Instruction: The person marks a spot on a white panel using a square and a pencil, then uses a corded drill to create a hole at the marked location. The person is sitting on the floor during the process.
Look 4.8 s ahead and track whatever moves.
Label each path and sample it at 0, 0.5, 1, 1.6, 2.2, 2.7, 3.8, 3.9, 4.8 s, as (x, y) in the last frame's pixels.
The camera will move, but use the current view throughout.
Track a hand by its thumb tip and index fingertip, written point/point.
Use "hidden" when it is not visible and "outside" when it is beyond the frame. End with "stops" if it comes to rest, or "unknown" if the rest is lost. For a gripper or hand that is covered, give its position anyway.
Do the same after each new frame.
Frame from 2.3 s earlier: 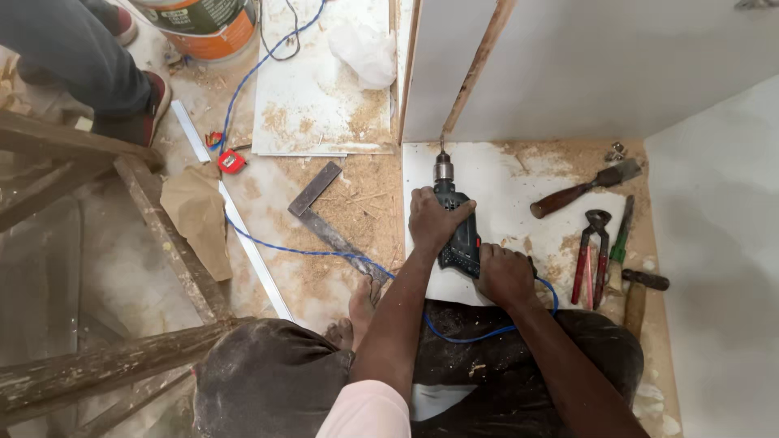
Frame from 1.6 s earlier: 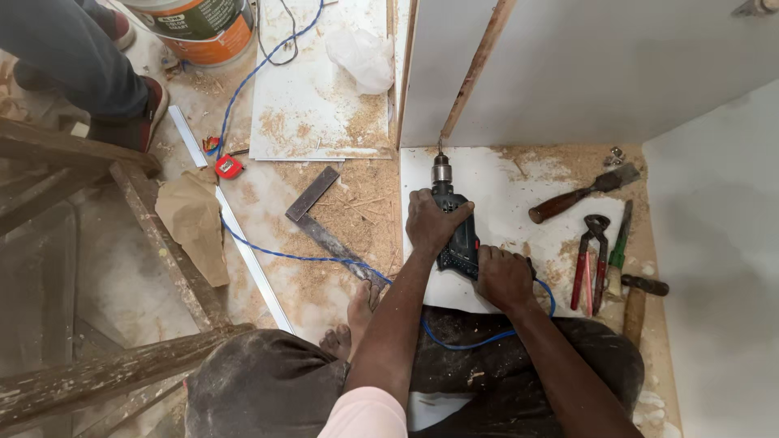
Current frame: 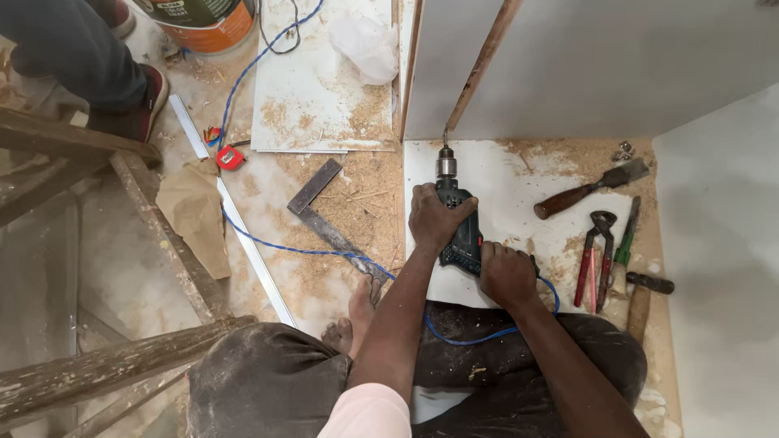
left hand: (477, 202)/(437, 193) (477, 201)/(437, 194) (477, 202)/(437, 194) (475, 200)/(435, 197) (479, 195)/(431, 189) (479, 196)/(435, 192) (470, 187)/(436, 193) stops

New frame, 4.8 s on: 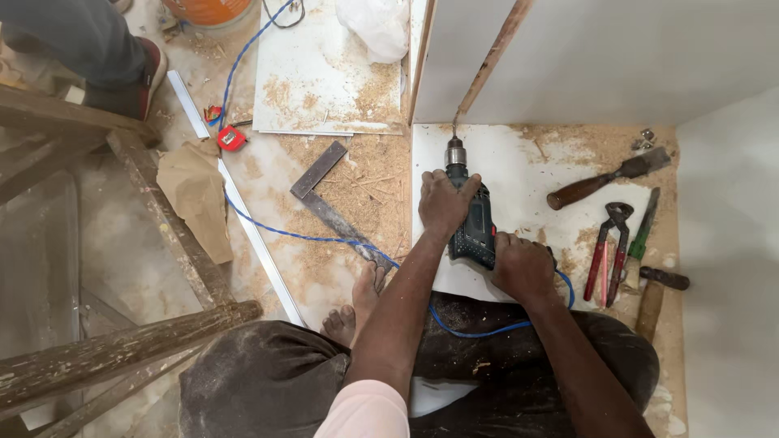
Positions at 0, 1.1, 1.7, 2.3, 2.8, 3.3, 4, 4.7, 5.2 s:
right hand: (497, 253)/(503, 246) (478, 260)/(499, 248) (491, 258)/(496, 245) (482, 264)/(496, 244) (491, 261)/(499, 247) (493, 258)/(499, 246) (487, 256)/(496, 247) (480, 259)/(499, 246) (473, 261)/(498, 246)

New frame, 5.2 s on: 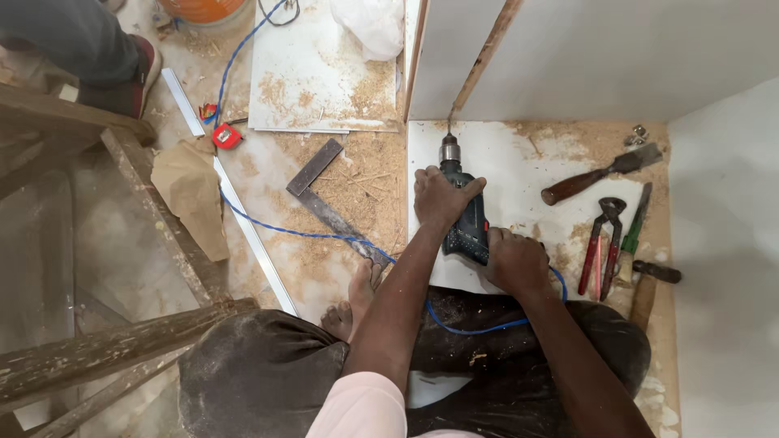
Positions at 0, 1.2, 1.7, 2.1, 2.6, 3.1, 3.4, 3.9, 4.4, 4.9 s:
left hand: (486, 184)/(439, 178) (469, 176)/(455, 181) stops
right hand: (472, 257)/(496, 241) (500, 258)/(505, 244) (492, 258)/(509, 240) (497, 263)/(507, 238) (495, 254)/(507, 241) (484, 264)/(504, 243) (480, 257)/(504, 247) (483, 259)/(502, 248) (482, 263)/(501, 242) (478, 269)/(499, 247)

